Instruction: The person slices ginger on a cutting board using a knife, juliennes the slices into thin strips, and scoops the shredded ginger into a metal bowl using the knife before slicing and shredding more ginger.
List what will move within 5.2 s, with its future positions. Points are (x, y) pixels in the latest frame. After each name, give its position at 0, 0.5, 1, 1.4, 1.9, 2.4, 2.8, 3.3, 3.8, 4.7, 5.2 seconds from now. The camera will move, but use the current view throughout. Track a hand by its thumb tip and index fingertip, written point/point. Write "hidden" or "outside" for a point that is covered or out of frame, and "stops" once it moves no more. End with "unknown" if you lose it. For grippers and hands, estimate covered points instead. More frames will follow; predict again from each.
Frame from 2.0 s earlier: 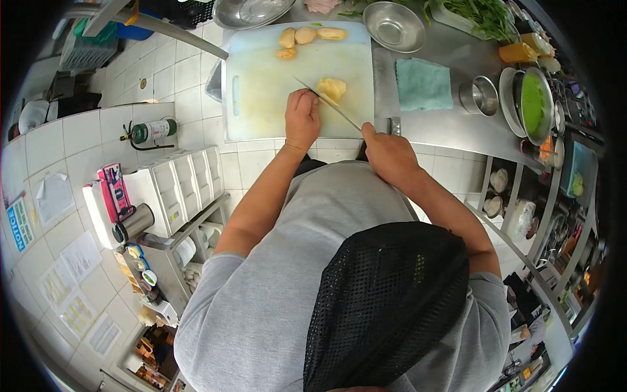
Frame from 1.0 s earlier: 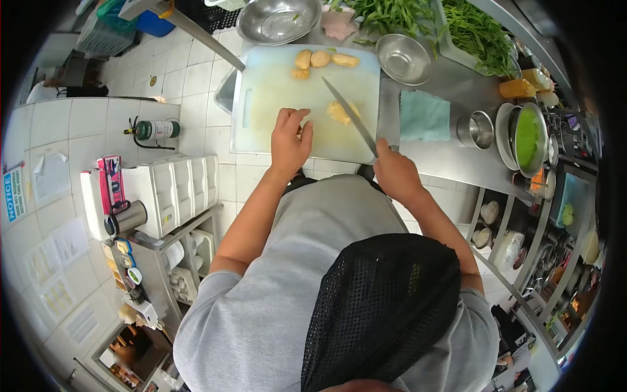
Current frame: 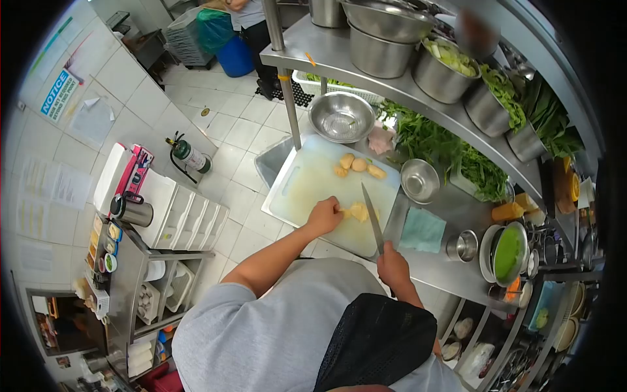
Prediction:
chef's knife: (374, 223) (370, 230) (388, 254) (388, 242) (387, 240) (386, 237) (387, 237) (376, 254) (373, 253) (371, 252) (385, 247)
left hand: (341, 212)/(336, 208) (357, 210)/(364, 197) (359, 209)/(366, 208) (356, 198)/(356, 195) (341, 197)/(345, 197) (343, 215)/(354, 201) (340, 189)/(341, 182) (356, 209)/(358, 204) (352, 200)/(349, 199) (354, 199)/(353, 196) (354, 211)/(348, 207)
right hand: (382, 254)/(387, 245) (384, 253)/(387, 247) (395, 271)/(398, 263) (392, 276)/(396, 270) (387, 276)/(393, 270) (388, 274)/(394, 267) (388, 273)/(394, 267) (391, 286)/(393, 279) (386, 286)/(387, 278) (386, 284)/(387, 277) (394, 279)/(396, 275)

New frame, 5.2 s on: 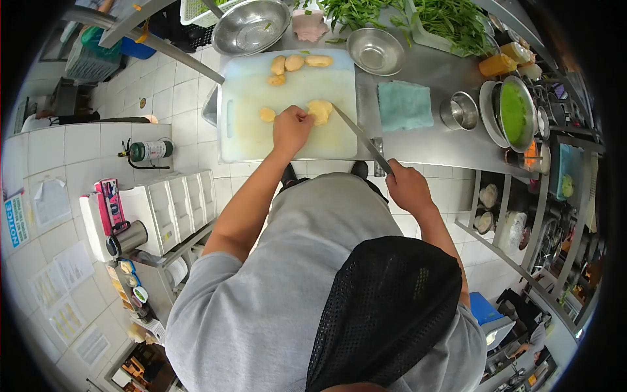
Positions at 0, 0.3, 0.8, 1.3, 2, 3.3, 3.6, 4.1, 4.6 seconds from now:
chef's knife: (364, 140) (365, 130) (367, 135) (363, 132) (337, 129) (357, 135) (358, 133) (355, 131) (349, 135)
left hand: (312, 115)/(304, 112) (318, 110)/(312, 95) (328, 124)/(332, 105) (328, 141)/(330, 110) (312, 123)/(315, 115) (300, 123)/(304, 118) (297, 131)/(300, 125) (301, 122)/(307, 109) (303, 123)/(308, 112)
right hand: (391, 175)/(392, 168) (393, 165)/(394, 158) (393, 174)/(395, 164) (384, 173)/(387, 163) (363, 159)/(363, 135) (372, 170)/(377, 159) (375, 168)/(380, 162) (372, 169)/(379, 166) (365, 165)/(370, 160)

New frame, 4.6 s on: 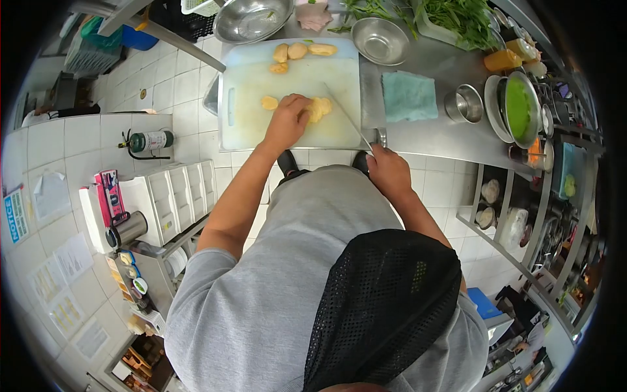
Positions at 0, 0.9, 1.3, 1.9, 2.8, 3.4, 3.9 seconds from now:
chef's knife: (353, 123) (341, 122) (342, 118) (338, 126) (336, 124) (335, 127) (333, 120)
pile of ginger slices: (317, 109) (324, 113) (324, 115) (324, 120) hidden hidden hidden
left hand: (306, 111)/(311, 100) (320, 112)/(325, 104) (320, 114)/(324, 108) (322, 119)/(325, 114) stops
right hand: (369, 155)/(374, 149) (363, 152)/(366, 145) (365, 155)/(368, 147) (353, 170)/(358, 162) (350, 166)/(355, 154) (345, 168)/(356, 157) (345, 157)/(352, 146)

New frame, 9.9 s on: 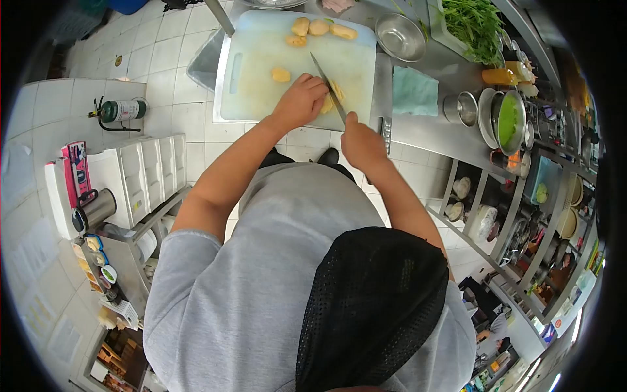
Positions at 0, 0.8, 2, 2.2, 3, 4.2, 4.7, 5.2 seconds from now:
right hand: (349, 131)/(353, 124) (350, 131)/(353, 125) (351, 143)/(354, 136) (347, 138)/(350, 132) (349, 139)/(352, 132) (350, 145)/(352, 139) (346, 142)/(348, 135) (347, 139)/(349, 131)

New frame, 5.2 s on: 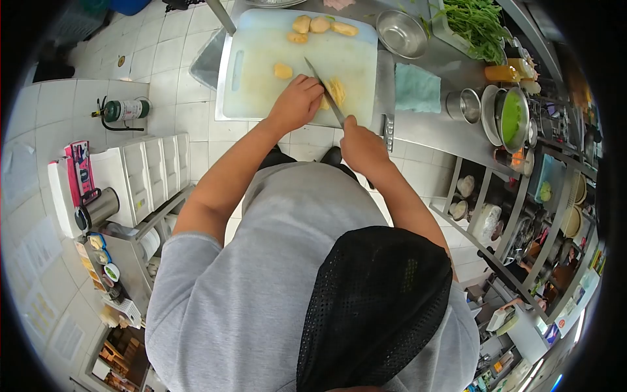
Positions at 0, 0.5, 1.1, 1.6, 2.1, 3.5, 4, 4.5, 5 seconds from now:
chef's knife: (330, 99) (329, 104) (330, 101) (327, 103) (325, 97) (322, 96) (324, 98) (352, 78) (348, 89)
left hand: (319, 96)/(320, 92) (318, 97)/(321, 92) (318, 97)/(320, 93) (317, 98)/(320, 93) (316, 98)/(320, 93) (314, 100)/(317, 95) (316, 99)/(317, 95) (287, 87)/(287, 82) (361, 63)/(360, 61)
right hand: (349, 135)/(351, 128) (348, 142)/(350, 137) (350, 138)/(352, 133) (345, 142)/(348, 136) (347, 134)/(348, 128) (342, 135)/(344, 129) (343, 134)/(347, 127) (369, 117)/(373, 104) (355, 119)/(360, 94)

